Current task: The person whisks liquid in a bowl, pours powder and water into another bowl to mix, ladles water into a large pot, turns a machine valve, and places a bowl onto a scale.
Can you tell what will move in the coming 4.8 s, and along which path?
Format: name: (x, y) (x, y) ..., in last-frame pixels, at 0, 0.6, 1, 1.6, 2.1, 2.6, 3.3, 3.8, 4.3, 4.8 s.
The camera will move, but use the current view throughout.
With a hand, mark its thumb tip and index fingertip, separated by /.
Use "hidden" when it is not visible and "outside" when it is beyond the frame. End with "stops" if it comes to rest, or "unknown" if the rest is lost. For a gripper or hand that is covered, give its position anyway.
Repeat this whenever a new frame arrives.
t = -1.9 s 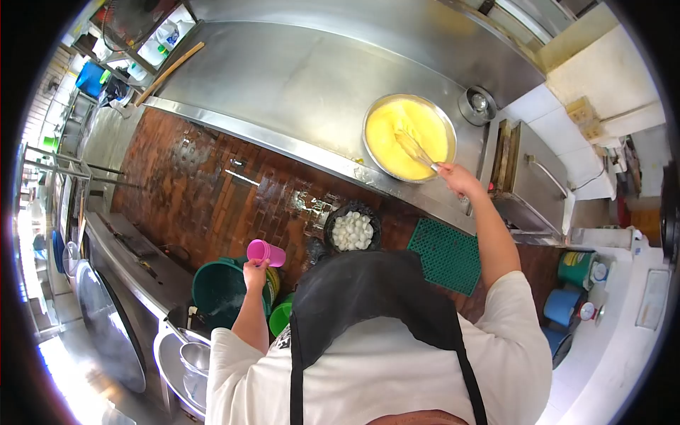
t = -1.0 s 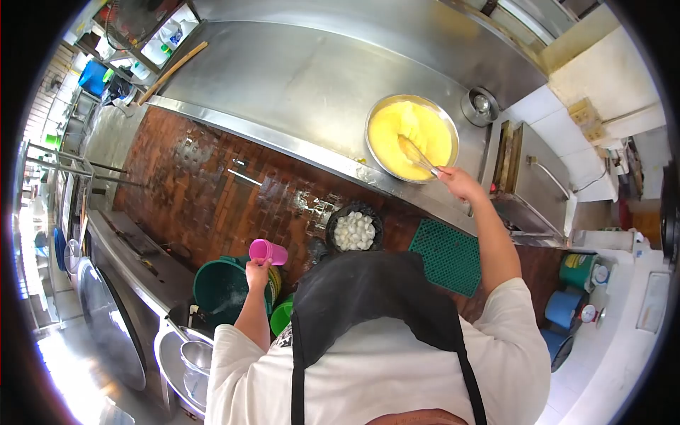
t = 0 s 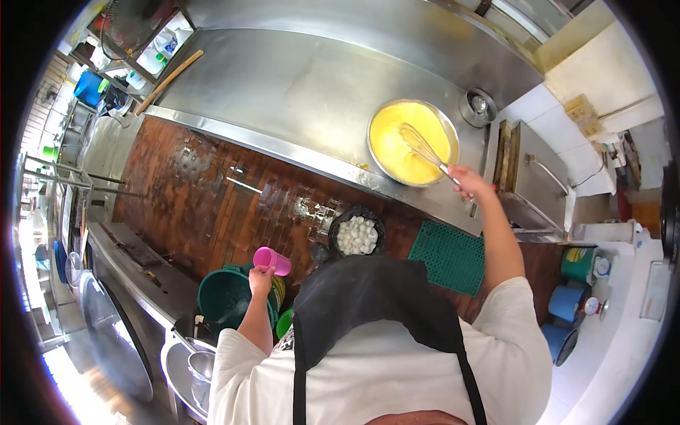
pink plastic cup: (272, 261) (381, 192) (493, 117) (474, 139) (476, 149) stops
left hand: (273, 267)/(267, 269) (370, 213)/(365, 199) (480, 196)/(484, 174) (359, 338)/(349, 337) (421, 386)/(421, 385) (404, 373)/(402, 372) (423, 376)/(423, 375) (450, 376)/(451, 374) (437, 400)/(436, 398) (432, 407)/(434, 404)
right hand: (450, 170)/(445, 167) (423, 210)/(421, 170) (492, 126)/(499, 124) (478, 145)/(479, 128) (465, 135)/(467, 115) (371, 142)/(360, 131) (260, 305)/(248, 305) (310, 356)/(301, 357) (347, 309)/(341, 308) (308, 384)/(303, 380)

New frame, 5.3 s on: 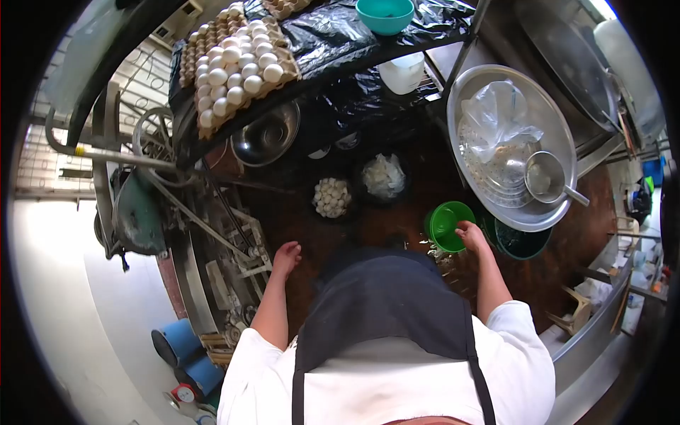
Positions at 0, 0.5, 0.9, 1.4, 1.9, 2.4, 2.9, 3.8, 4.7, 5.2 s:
cut-open white plastic jug: (402, 72) (402, 72) (397, 89) (405, 157) (435, 262) (545, 383) (536, 398) stops
white gallon bottle with blue label: (347, 142) hidden hidden hidden (358, 138) (395, 215) (518, 351) (566, 392) (575, 417) hidden
small white bottle cap: hidden hidden hidden hidden hidden (394, 192) (524, 343) hidden (549, 421) hidden
left hand: (298, 248)/(297, 245) (329, 142)/(330, 141) (336, 166)/(337, 167) (343, 141)/(340, 138) (348, 134)/(348, 132) (395, 205)/(386, 205) (518, 351)/(512, 348) (563, 398)/(563, 394) (575, 418)/(578, 413) unknown
right hand: (455, 231)/(458, 224) (412, 74)/(407, 61) (400, 86)/(397, 85) (413, 175)/(411, 167) (434, 276)/(438, 272) (544, 391)/(547, 393) (540, 401)/(543, 400) (563, 406)/(566, 404) (550, 420)/(550, 419) (554, 424)/(555, 420)

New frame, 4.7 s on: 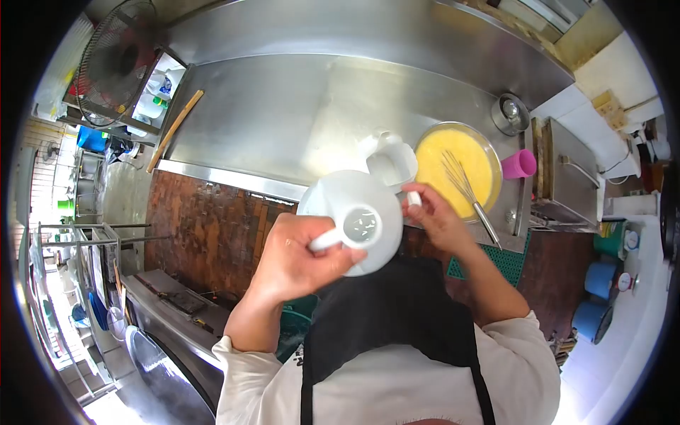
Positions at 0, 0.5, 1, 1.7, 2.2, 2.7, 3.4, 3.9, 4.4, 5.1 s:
white gallon bottle with blue label: (350, 221) (370, 305) (382, 332) (396, 252) (375, 249) (377, 252) (372, 254) (372, 254) (375, 254) (377, 257)
left hand: (357, 249)/(340, 252) (363, 376)/(344, 352) (368, 398)/(351, 375) (379, 219)/(368, 233) (383, 182)/(374, 195) (382, 184)/(379, 197) (379, 186)/(379, 196) (377, 185)/(378, 195) (378, 184)/(382, 195) (389, 190)/(397, 199)
right hand: (410, 210)/(404, 194) (413, 218)/(401, 201) (419, 229)/(407, 211) (390, 216)/(376, 216) (392, 239)/(376, 240) (409, 251)/(385, 251) (407, 255)/(387, 252) (409, 256)/(391, 254) (414, 257)/(395, 256) (413, 259)/(397, 255)

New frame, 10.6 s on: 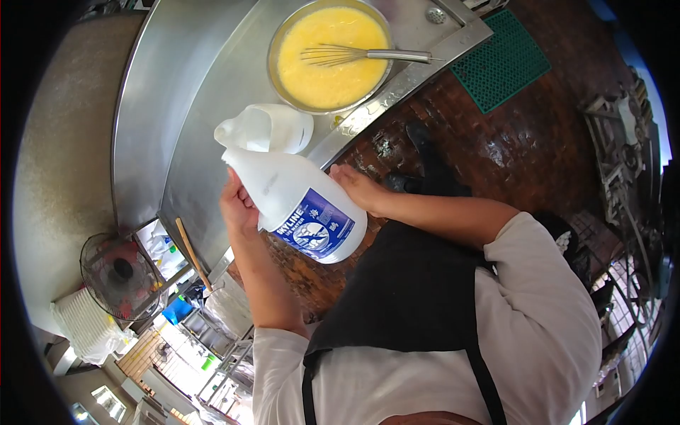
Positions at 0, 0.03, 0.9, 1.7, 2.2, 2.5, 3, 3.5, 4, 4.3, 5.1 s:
white gallon bottle with blue label: (303, 205) (302, 204) (343, 313) (540, 328) (566, 357) (552, 353) (541, 319) (544, 312) (544, 312) (544, 312) hidden
small white bottle cap: hidden hidden hidden (521, 343) (568, 367) (550, 363) (538, 322) hidden hidden hidden hidden
left hand: (232, 170)/(243, 177) (227, 173)/(238, 183) (344, 307)/(346, 309) (529, 338)/(532, 332) (568, 365)/(570, 355) (550, 361)/(554, 352) (539, 319)/(541, 318) (545, 349)/(543, 347) (519, 398)/(517, 399) (475, 341)/(466, 340) (422, 272)/(419, 274)
right hand: (333, 170)/(329, 175) (332, 169)/(327, 173) (339, 318)/(329, 312) (512, 336)/(510, 323) (531, 319)/(527, 314) (524, 309)/(521, 305) (508, 282)/(505, 277) (514, 288)/(512, 284) (508, 295)/(506, 290) (479, 283)/(477, 277) (410, 226)/(411, 221)

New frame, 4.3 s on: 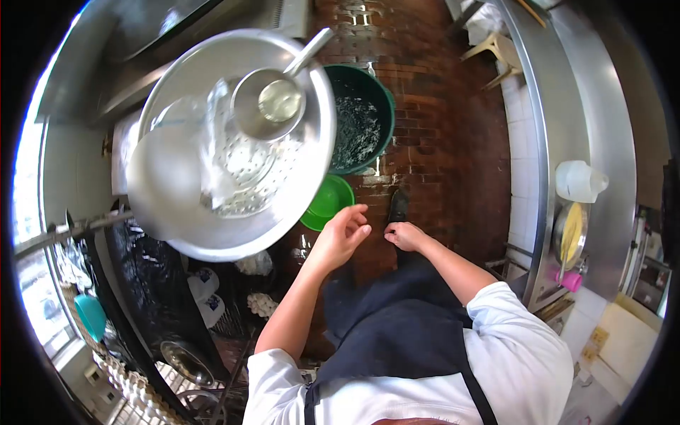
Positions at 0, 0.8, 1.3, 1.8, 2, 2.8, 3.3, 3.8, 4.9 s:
pink plastic cup: (571, 280) (571, 280) (571, 280) (572, 282) (567, 288) (348, 140) (350, 144) (380, 106) (587, 206)
left hand: (365, 229)/(360, 209) (366, 152)/(356, 145) (391, 143)/(383, 133) (513, 157)/(510, 149) (546, 187)/(546, 177) (366, 129)/(348, 117) (358, 141)/(353, 138) (393, 113)/(388, 109) (609, 200)/(598, 197)
right hand: (386, 236)/(387, 233) (460, 189)/(458, 190) (481, 171)/(479, 168) (576, 279)/(583, 283) (573, 285)/(572, 293) (467, 228)/(467, 222) (482, 266)/(479, 261) (475, 255)/(474, 255) (488, 283)/(487, 283)

